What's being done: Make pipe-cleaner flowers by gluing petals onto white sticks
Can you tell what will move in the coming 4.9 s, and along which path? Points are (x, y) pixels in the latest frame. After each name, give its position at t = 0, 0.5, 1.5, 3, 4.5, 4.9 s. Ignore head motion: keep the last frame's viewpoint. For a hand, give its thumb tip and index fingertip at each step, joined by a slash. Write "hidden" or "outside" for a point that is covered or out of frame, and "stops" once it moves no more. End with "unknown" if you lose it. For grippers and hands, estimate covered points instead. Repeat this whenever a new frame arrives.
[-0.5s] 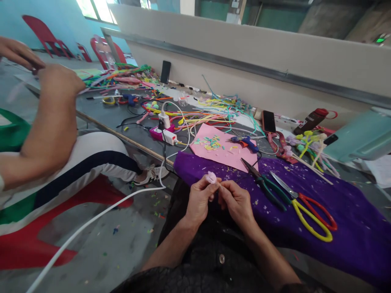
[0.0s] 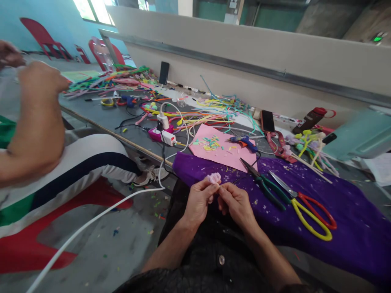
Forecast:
left hand: (219, 186)/(219, 180) (217, 185)/(216, 185) (219, 186)/(221, 183) (219, 186)/(220, 185) (221, 187)/(222, 189) (219, 187)/(219, 189)

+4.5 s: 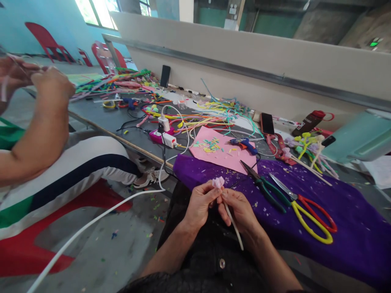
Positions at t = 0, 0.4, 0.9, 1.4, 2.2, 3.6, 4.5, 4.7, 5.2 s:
left hand: (221, 189)/(222, 191) (219, 189)/(220, 191) (221, 188)/(226, 190) (220, 189)/(220, 191) (220, 188)/(221, 185) (219, 187)/(220, 189) (219, 188)/(219, 189) (217, 186)/(220, 187) (212, 182)/(220, 183)
right hand: (223, 193)/(219, 202) (220, 194)/(218, 202) (225, 192)/(220, 201) (221, 195)/(217, 202) (222, 193)/(217, 202) (220, 193)/(220, 199) (225, 190)/(219, 198) (227, 187)/(218, 190) (227, 187)/(221, 193)

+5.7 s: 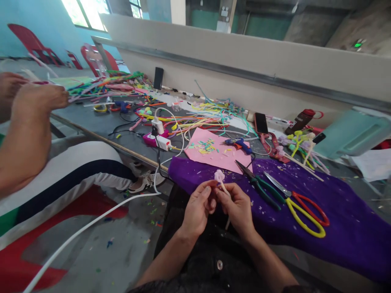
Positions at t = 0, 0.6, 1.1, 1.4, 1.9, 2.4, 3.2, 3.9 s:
pink pipe-cleaner flower on white stick: (220, 178) (222, 183) (211, 190) (210, 191) (210, 190) (208, 182) (200, 182) (205, 157)
left hand: (211, 188)/(215, 183) (219, 194)/(221, 192) (217, 199)/(215, 198) (217, 199)/(217, 198) (216, 197)/(215, 197) (213, 189)/(215, 190) (205, 187)/(206, 190) (208, 160)/(209, 165)
right hand: (219, 193)/(219, 191) (221, 195)/(214, 209) (214, 203)/(214, 214) (218, 202)/(217, 207) (218, 204)/(214, 207) (220, 193)/(215, 202) (218, 210)/(222, 217) (273, 206)/(277, 214)

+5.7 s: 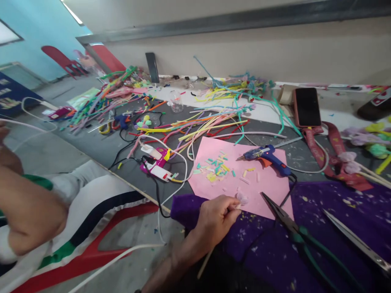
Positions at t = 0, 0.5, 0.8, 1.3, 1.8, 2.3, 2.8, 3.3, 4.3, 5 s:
pink pipe-cleaner flower on white stick: (241, 200) (242, 201) (265, 176) stops
scissors with red and yellow handles: (373, 254) (359, 226) (349, 207) (330, 169) (343, 160) (338, 163) (351, 162) (361, 189) (308, 219) (299, 213)
light pink pipe cleaner: (263, 133) (263, 133) (263, 133) (263, 133) (263, 133) (265, 133) (286, 107) (227, 198) (250, 240) (253, 253)
left hand: (236, 211)/(239, 205) (238, 211)/(242, 211) (230, 211)/(225, 221) (225, 213)/(226, 223) (286, 123)/(287, 118) (266, 132)/(264, 133) (297, 115)/(290, 117) (284, 164)/(288, 159) (263, 197)/(262, 190) (262, 210)/(267, 211)

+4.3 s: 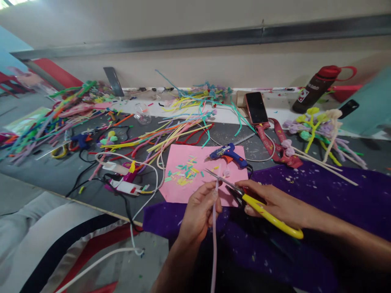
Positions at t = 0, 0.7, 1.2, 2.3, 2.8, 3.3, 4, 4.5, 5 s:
scissors with red and yellow handles: (252, 201) (247, 198) (245, 195) (249, 205) (245, 200) (256, 194) (250, 209) (247, 201) (257, 195)
light pink pipe cleaner: (215, 232) (220, 243) (223, 243) (224, 244) (226, 243) (221, 245) (222, 244) (226, 242) (221, 246)
left hand: (218, 191)/(220, 185) (221, 203)/(227, 203) (222, 202)/(228, 202) (219, 198)/(224, 197) (221, 200)/(229, 201) (213, 198)/(221, 201) (217, 196)/(225, 200) (222, 201)/(231, 206) (217, 200)/(225, 204)
right hand: (244, 211)/(236, 193) (242, 208)/(229, 195) (241, 204)/(237, 204) (242, 217)/(237, 210) (239, 206)/(236, 203) (250, 206)/(244, 197) (245, 218)/(238, 212) (243, 206)/(237, 204) (250, 207)/(244, 196)

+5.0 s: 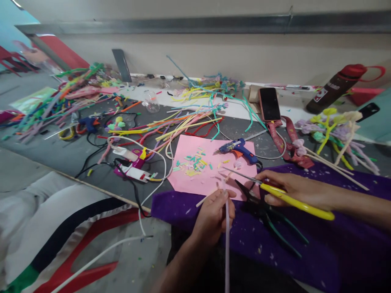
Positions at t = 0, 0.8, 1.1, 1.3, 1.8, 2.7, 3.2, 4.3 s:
scissors with red and yellow handles: (270, 190) (260, 202) (258, 195) (259, 193) (263, 189) (259, 199) (258, 191) (259, 198)
light pink pipe cleaner: (227, 236) (227, 235) (232, 233) (232, 235) (227, 240) (229, 236) (234, 233) (232, 221)
right hand: (264, 200)/(255, 190) (256, 208)/(248, 202) (256, 200)/(247, 197) (257, 198)/(249, 197) (257, 197)/(251, 192) (253, 206)/(247, 202) (256, 201)/(249, 196) (255, 205)/(247, 196)

